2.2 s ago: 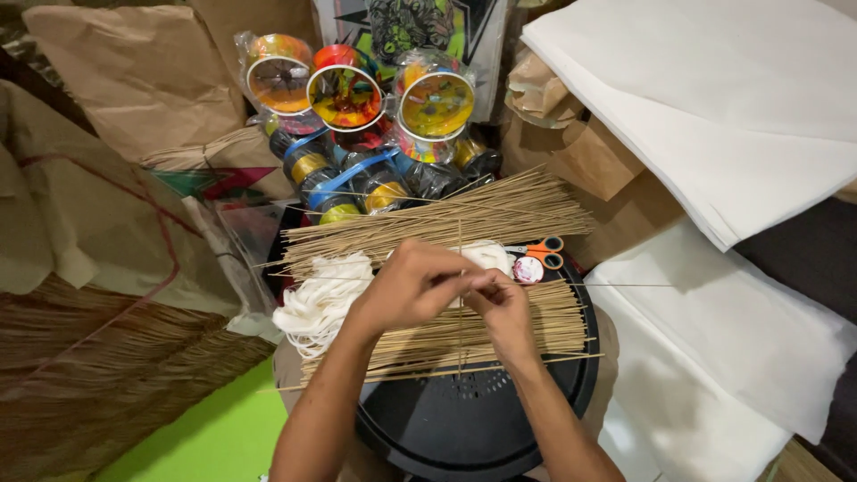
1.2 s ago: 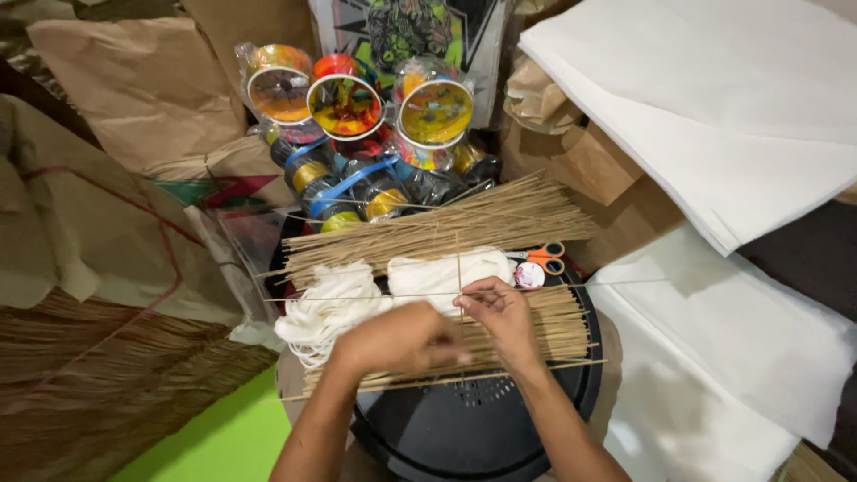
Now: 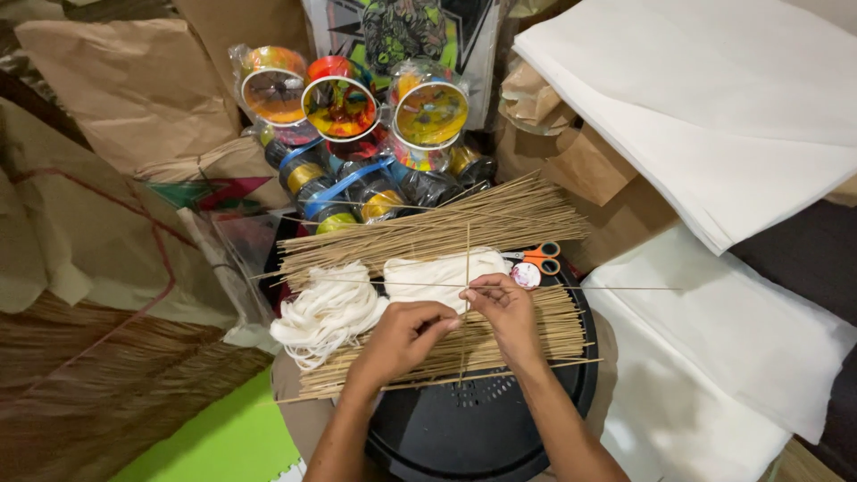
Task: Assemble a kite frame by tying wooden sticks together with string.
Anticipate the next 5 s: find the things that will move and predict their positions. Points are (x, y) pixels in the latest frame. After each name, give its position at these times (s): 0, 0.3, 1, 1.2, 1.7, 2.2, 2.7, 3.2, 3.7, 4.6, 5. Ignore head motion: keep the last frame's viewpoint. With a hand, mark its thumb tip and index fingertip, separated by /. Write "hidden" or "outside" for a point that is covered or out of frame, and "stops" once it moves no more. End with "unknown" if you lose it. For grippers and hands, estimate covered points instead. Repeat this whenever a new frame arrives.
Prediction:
cross-shaped wooden stick kite frame bound with thread: (467, 287) (448, 299) (446, 299) (453, 293) (459, 292) (458, 283) (440, 303) (451, 296) (457, 290) (439, 295) (447, 294)
left hand: (457, 322)/(464, 322) (485, 263)/(502, 245) (448, 242)/(452, 234) (467, 375)/(464, 372) (452, 303)/(462, 304) (461, 335)/(468, 339) (469, 184)/(477, 168) (449, 395)/(459, 386) (448, 294)/(455, 285) (506, 235)/(529, 210) (463, 198)/(446, 218)
right hand: (464, 293)/(469, 283) (444, 302)/(447, 294) (444, 305)/(449, 295) (450, 301)/(456, 288) (455, 298)/(461, 286) (454, 290)/(460, 280) (437, 313)/(441, 301) (449, 301)/(454, 295) (453, 297)/(458, 285) (434, 302)/(439, 292) (445, 301)/(450, 289)

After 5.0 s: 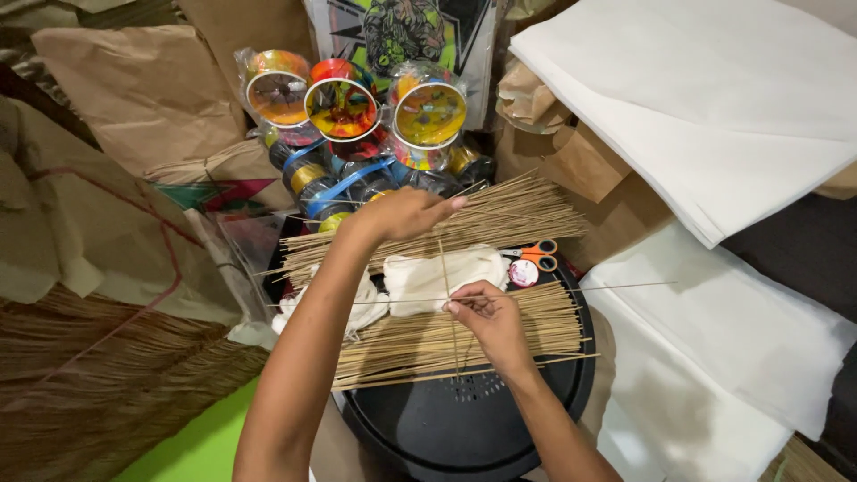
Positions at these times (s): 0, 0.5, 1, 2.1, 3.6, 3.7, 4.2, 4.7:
left hand: (464, 206)/(448, 224) (421, 320)/(424, 268) (452, 294)/(454, 249) (507, 177)/(516, 146) (451, 320)/(462, 320) (455, 306)/(469, 300) (465, 197)/(471, 214) (445, 282)/(438, 283)

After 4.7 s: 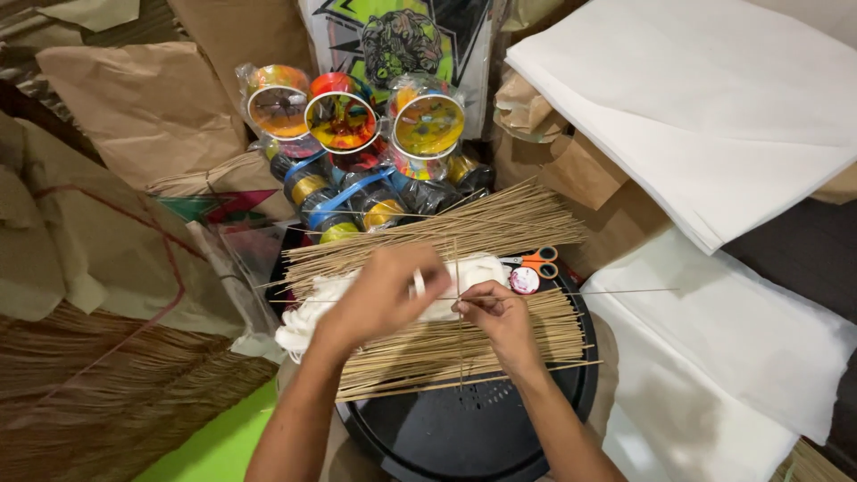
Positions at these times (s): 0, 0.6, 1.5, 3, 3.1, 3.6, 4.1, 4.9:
cross-shaped wooden stick kite frame bound with thread: (458, 299) (465, 299) (444, 308) (456, 299) (455, 297) (441, 307) (450, 299) (459, 295)
left hand: (449, 288)/(442, 288) (461, 298)/(469, 295) (496, 204)/(498, 201) (444, 336)/(459, 332) (454, 343)/(464, 340) (487, 218)/(487, 195) (461, 387)/(463, 380) (459, 337)/(472, 341)
right hand: (454, 307)/(459, 296) (463, 309)/(468, 297) (441, 317)/(446, 305) (453, 306)/(457, 296) (453, 303)/(458, 294) (438, 316)/(442, 304) (446, 307)/(450, 294) (456, 303)/(461, 298)

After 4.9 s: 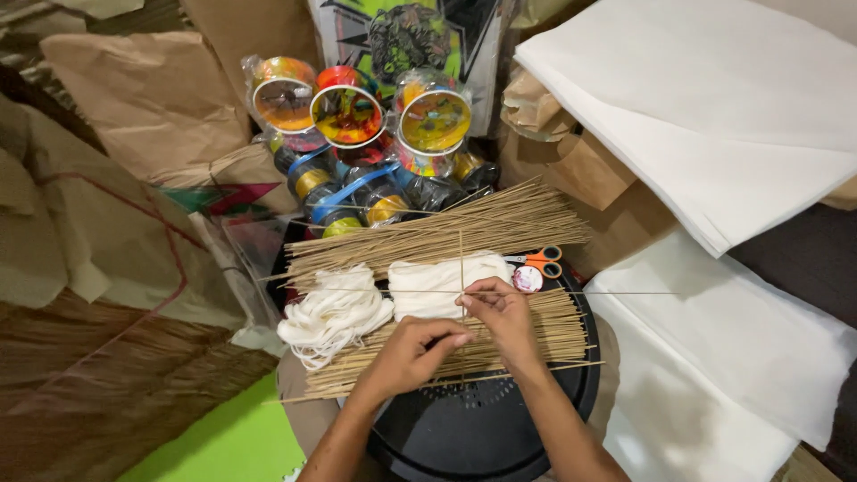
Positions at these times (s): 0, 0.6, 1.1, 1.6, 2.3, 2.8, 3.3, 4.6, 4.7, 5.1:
cross-shaped wooden stick kite frame bound with thread: (463, 292) (446, 313) (452, 307) (456, 304) (462, 293) (444, 307) (448, 307) (460, 297) stops
left hand: (464, 334)/(477, 338) (477, 224)/(502, 197) (426, 244)/(391, 250) (407, 292)/(400, 295) (453, 322)/(463, 321) (477, 252)/(499, 233) (446, 220)/(416, 234) (454, 324)/(464, 329) (451, 325)/(462, 326) (438, 310)/(447, 308)
right hand: (461, 300)/(465, 295) (444, 324)/(449, 310) (451, 316)/(455, 304) (454, 312)/(459, 301) (459, 301)/(463, 290) (439, 312)/(443, 302) (447, 316)/(451, 302) (455, 304)/(459, 292) stops

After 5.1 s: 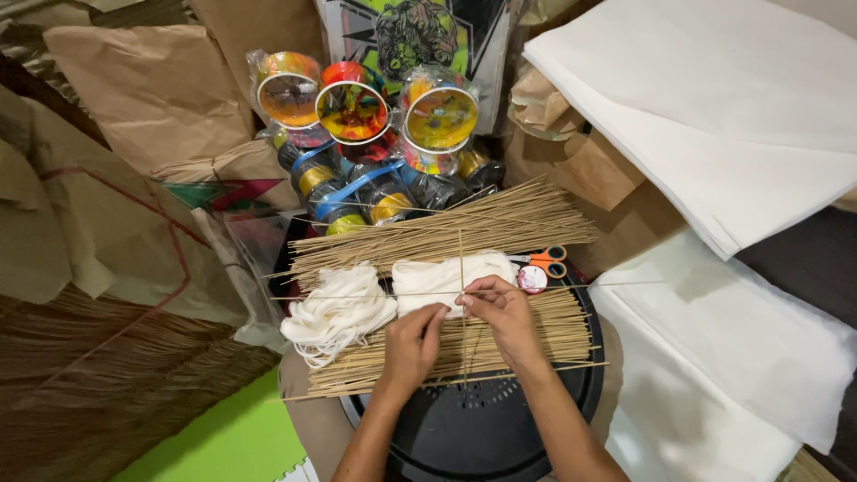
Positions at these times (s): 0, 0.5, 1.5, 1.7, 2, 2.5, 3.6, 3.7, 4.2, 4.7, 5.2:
cross-shaped wooden stick kite frame bound with thread: (463, 293) (451, 301) (460, 297) (458, 296) (457, 297) (457, 300) (453, 291) (450, 286) (445, 270) stops
left hand: (443, 311)/(451, 309) (451, 315)/(457, 317) (467, 324)/(470, 323) (465, 323)/(468, 325) (461, 316)/(464, 316) (463, 319)/(466, 318) (454, 297)/(454, 294) (452, 292)/(452, 288) (446, 272)/(445, 269) stops
right hand: (461, 301)/(465, 290) (454, 313)/(458, 288) (460, 306)/(455, 294) (459, 304)/(458, 294) (461, 303)/(458, 298) (463, 306)/(459, 302) (458, 300)/(454, 292) (457, 298)/(453, 291) (453, 280)/(450, 275) (446, 243)/(439, 250) (417, 163)/(408, 136)

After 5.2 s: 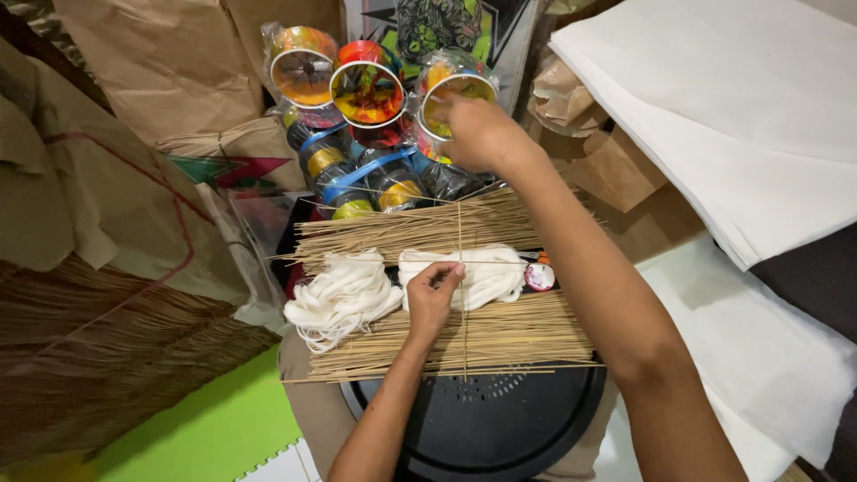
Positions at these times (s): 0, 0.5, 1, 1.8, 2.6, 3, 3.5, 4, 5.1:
cross-shaped wooden stick kite frame bound with thread: (462, 264) (459, 259) (457, 249) (461, 257) (455, 256) (456, 256) (446, 254) (462, 263) (462, 264)
right hand: (439, 151)/(431, 122) (486, 297)/(479, 301) (449, 247)/(443, 226) (456, 219)/(451, 217) (484, 272)/(491, 298) (456, 275)/(438, 221) (474, 288)/(473, 293) (460, 210)/(457, 216) (469, 276)/(462, 245)

